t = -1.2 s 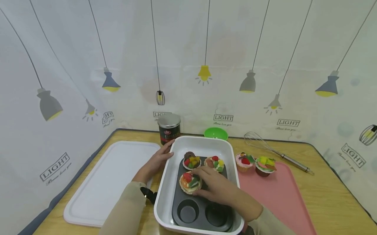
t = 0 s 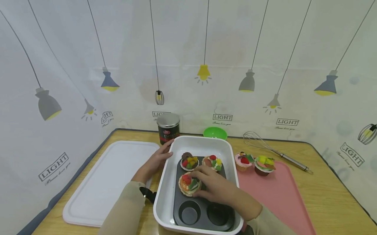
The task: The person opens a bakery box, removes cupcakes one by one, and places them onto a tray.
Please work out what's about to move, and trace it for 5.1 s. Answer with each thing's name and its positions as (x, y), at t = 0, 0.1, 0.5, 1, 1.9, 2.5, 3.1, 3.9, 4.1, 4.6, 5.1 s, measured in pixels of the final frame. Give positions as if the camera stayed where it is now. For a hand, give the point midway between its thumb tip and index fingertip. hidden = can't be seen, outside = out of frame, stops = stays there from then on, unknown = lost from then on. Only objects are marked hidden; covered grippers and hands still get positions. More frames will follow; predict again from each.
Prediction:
cream cupcake with strawberry, orange and green toppings: (189, 184) (189, 184) (189, 185) (190, 186) (190, 184) (191, 182) (207, 173) (244, 168) (248, 168) (248, 171) (247, 174)
right hand: (191, 183) (191, 183) (191, 182) (191, 183) (191, 182) (192, 180) (208, 171) (242, 169) (245, 167) (246, 170) (245, 173)

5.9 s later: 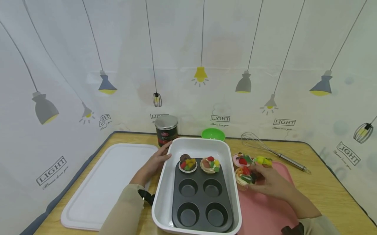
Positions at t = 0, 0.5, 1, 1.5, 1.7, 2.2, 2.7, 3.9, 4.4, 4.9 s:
right hand: (243, 174) (241, 175) (242, 175) (242, 175) (242, 176) (242, 175) (242, 175) (242, 172) (239, 170) (215, 167)

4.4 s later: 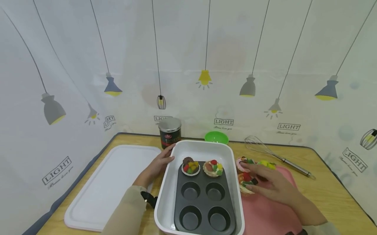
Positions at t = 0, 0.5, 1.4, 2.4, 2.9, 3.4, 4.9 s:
right hand: (243, 173) (219, 171) (183, 164) (186, 163) (185, 164) (185, 164) (186, 158)

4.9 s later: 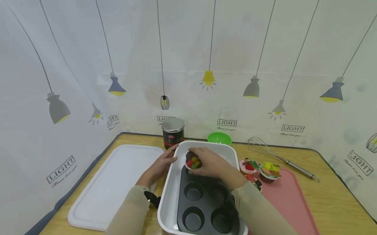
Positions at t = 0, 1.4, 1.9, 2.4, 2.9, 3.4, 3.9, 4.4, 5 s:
chocolate cupcake with cookie and fruit toppings: (194, 161) (272, 169) (277, 171) (277, 173) (277, 177) (278, 179) (278, 186) (276, 188) (275, 187)
right hand: (189, 159) (261, 163) (269, 166) (268, 167) (267, 170) (267, 173) (267, 178) (264, 181) (264, 182)

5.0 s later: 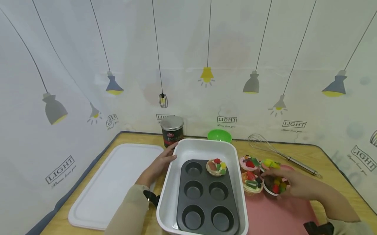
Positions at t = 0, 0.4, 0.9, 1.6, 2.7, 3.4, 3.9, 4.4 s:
cream cupcake with red, yellow and green fruit: (216, 167) (216, 167) (216, 167) (216, 167) (215, 165) (229, 157) (255, 170) (261, 180)
right hand: (265, 179) (264, 177) (264, 177) (265, 174) (212, 164) (221, 154) (246, 167) (254, 174)

